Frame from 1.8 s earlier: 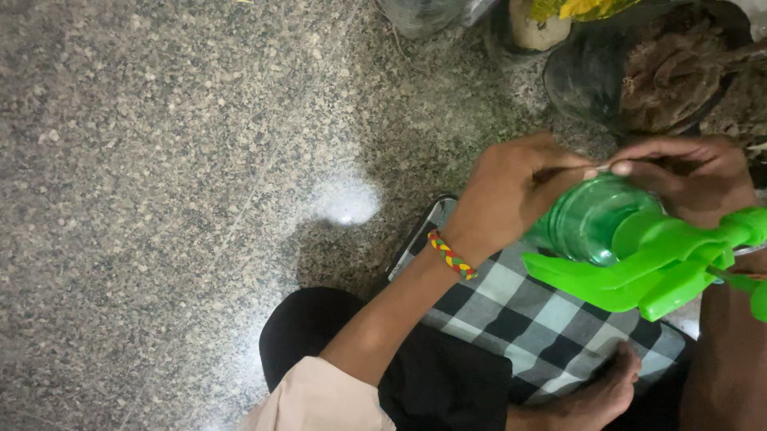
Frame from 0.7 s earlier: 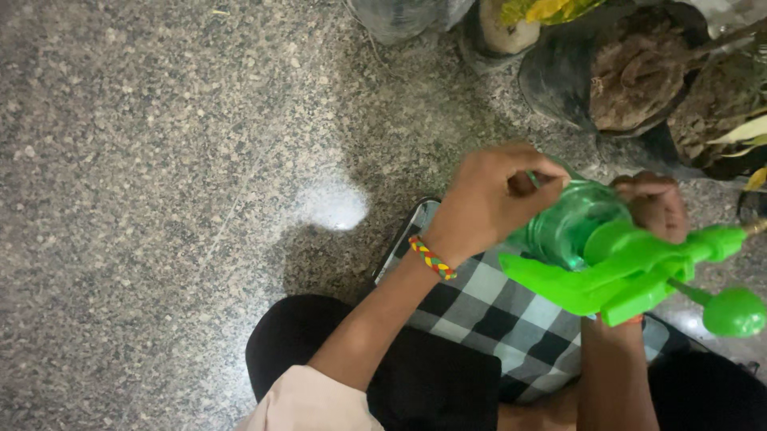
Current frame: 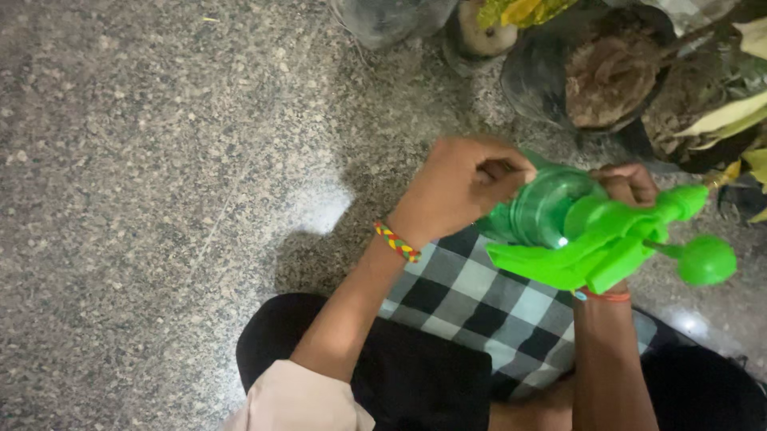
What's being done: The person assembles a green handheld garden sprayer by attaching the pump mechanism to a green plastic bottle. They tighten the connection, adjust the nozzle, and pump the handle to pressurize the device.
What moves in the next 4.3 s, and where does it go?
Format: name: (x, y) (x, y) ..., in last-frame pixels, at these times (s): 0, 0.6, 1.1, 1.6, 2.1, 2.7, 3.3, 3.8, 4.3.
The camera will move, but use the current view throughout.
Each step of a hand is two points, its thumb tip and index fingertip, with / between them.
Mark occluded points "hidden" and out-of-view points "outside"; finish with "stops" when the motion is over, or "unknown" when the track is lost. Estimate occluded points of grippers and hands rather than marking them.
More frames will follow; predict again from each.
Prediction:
green plastic pump sprayer bottle: (554, 210) (550, 213) (543, 201) (553, 204) (546, 205) (554, 195) (566, 198) (563, 195) (567, 202)
left hand: (526, 180)/(531, 170) (525, 188)/(542, 173) (510, 188)/(561, 173) (513, 187)/(559, 167) (522, 182)/(552, 170) (521, 172)/(528, 165) (538, 184)/(536, 183) (530, 182)/(534, 181) (541, 193)/(537, 193)
right hand: (614, 174)/(603, 183) (629, 213)/(606, 191) (597, 211)/(597, 194) (582, 237)/(591, 221) (576, 237)/(582, 228) (563, 248)/(580, 232) (577, 253)/(575, 250) (557, 256)/(561, 255) (560, 259)/(553, 250)

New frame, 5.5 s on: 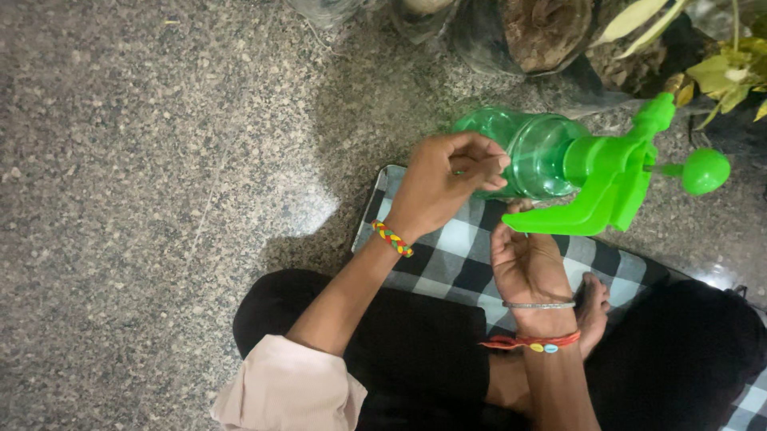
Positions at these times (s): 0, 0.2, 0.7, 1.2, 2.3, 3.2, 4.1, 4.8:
green plastic pump sprayer bottle: (542, 156) (539, 154) (534, 163) (538, 158) (557, 164) (564, 162) (554, 160) (552, 163)
thin white string: hidden hidden hidden (503, 170) hidden (566, 204) (568, 202) (596, 183)
left hand: (498, 165)/(500, 161) (496, 163)/(500, 162) (490, 166)/(495, 160) (494, 176)/(496, 169) (527, 188)/(530, 178) (540, 207)/(542, 200) (540, 209)/(541, 200) (542, 203)/(528, 196)
right hand: (529, 212)/(525, 205) (527, 210)/(522, 205) (506, 207)/(500, 201) (501, 193)/(493, 185) (600, 258)/(576, 248) (563, 238)/(587, 200) (579, 217)/(588, 196) (677, 221)/(673, 213)

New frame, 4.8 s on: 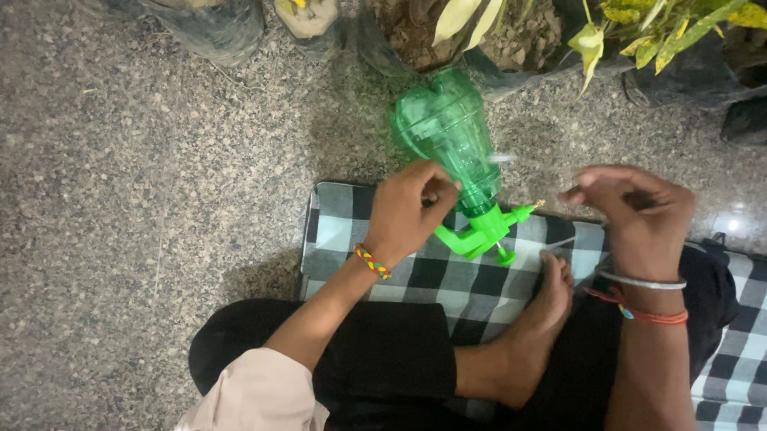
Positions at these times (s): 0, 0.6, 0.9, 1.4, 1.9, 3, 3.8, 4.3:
green plastic pump sprayer bottle: (455, 148) (456, 143) (462, 143) (470, 158) (475, 163) (478, 162) (477, 162) (472, 158)
thin white string: (501, 158) (513, 191) (536, 181) hidden hidden hidden hidden hidden
left hand: (455, 189)/(443, 185) (465, 183)/(441, 157) (440, 178)/(448, 163) (437, 185)/(457, 180) (445, 197)/(459, 182) (477, 202)/(454, 172) (426, 196)/(439, 180) (427, 190)/(426, 178)
right hand: (586, 180)/(582, 172) (519, 169)/(515, 166) (525, 179)/(515, 179) (510, 200)/(502, 201) (513, 215)/(508, 206) (511, 224)/(508, 216) (508, 223)/(506, 210) (509, 216)/(506, 206)

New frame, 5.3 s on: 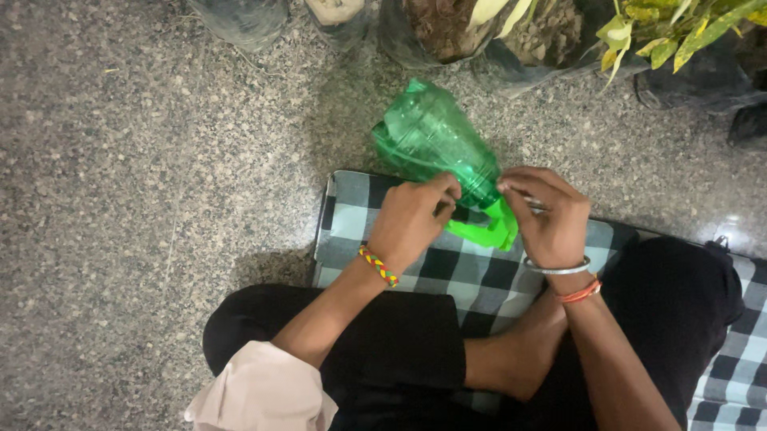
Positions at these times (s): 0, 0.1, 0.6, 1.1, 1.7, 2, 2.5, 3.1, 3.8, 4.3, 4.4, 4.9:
green plastic pump sprayer bottle: (443, 146) (443, 146) (445, 148) (437, 143) (433, 143) (435, 146) (434, 147) (438, 145) (432, 145) (429, 145) (428, 145) (432, 135)
left hand: (451, 205)/(453, 193) (452, 202)/(454, 190) (454, 203)/(458, 193) (460, 207)/(465, 204) (459, 201)/(464, 198) (446, 205)/(471, 163) (434, 207)/(478, 154) (441, 200)/(480, 153) (441, 201)/(476, 155) (442, 209)/(472, 155) (443, 208)/(468, 154) (446, 198)/(469, 156)
right hand: (508, 191)/(505, 180) (508, 182)/(505, 173) (519, 137)/(515, 133) (500, 161)/(495, 152) (496, 171)/(493, 161) (489, 189)/(487, 180) (516, 157)/(513, 151) (542, 106)/(538, 104) (524, 142)/(519, 141) (490, 179)/(488, 172) (489, 181)/(486, 172) (487, 172)/(485, 161)

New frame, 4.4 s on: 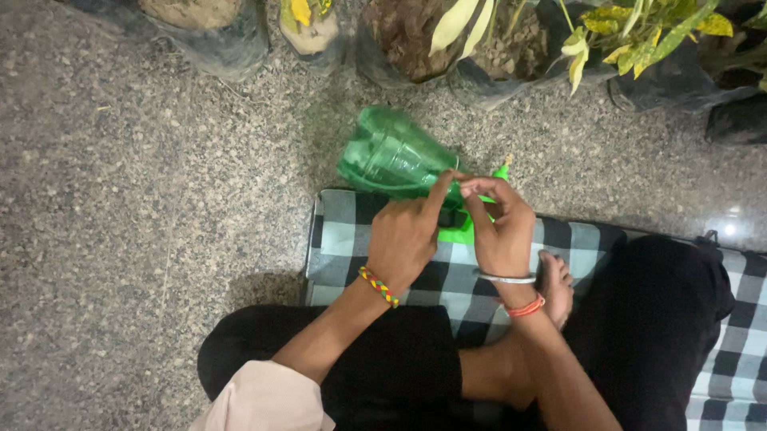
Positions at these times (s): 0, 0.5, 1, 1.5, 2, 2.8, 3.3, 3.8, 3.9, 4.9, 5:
green plastic pump sprayer bottle: (409, 162) (412, 153) (411, 150) (401, 144) (400, 143) (396, 150) (389, 145) (386, 144) (388, 143) (397, 145) (397, 144)
left hand: (427, 220)/(446, 169) (429, 211)/(446, 170) (428, 205)/(447, 165) (425, 196)/(446, 165) (416, 195)/(424, 184) (371, 204)/(385, 186) (408, 199)/(414, 193) (407, 200)/(411, 196) (405, 202)/(408, 198) (405, 202)/(407, 193) (405, 201)/(407, 192)
right hand: (468, 193)/(465, 185) (465, 184)/(463, 174) (463, 181)/(460, 169) (460, 178)/(457, 169) (451, 177)/(452, 167) (447, 175)/(446, 167) (446, 177)/(443, 166) (444, 177)/(443, 167) (445, 177)/(444, 165) (465, 159)/(462, 148) (465, 158)/(456, 146)

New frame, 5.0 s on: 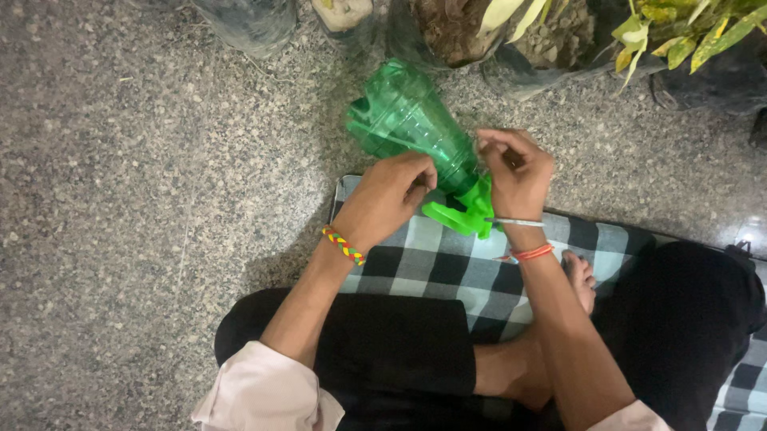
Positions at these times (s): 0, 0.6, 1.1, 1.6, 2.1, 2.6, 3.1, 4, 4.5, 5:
green plastic pump sprayer bottle: (419, 128) (420, 131) (470, 160) (502, 166) (470, 161) (483, 198) (477, 198) (453, 197) (453, 164) (448, 151)
left hand: (425, 189)/(427, 179) (421, 188)/(425, 183) (395, 145)/(392, 140) (435, 158)/(430, 153) (436, 171)/(444, 151) (452, 177)/(467, 173) (450, 175)/(466, 178) (429, 196)/(443, 181) (416, 159)/(429, 153) (407, 160)/(420, 149)
right hand: (489, 147)/(481, 134) (467, 201)/(480, 162) (520, 235)/(507, 217) (531, 255)/(503, 241) (458, 260)/(458, 224) (505, 216)/(499, 197) (488, 214)/(483, 191) (468, 215)/(460, 190) (492, 220)/(482, 210) (499, 217)/(488, 203)

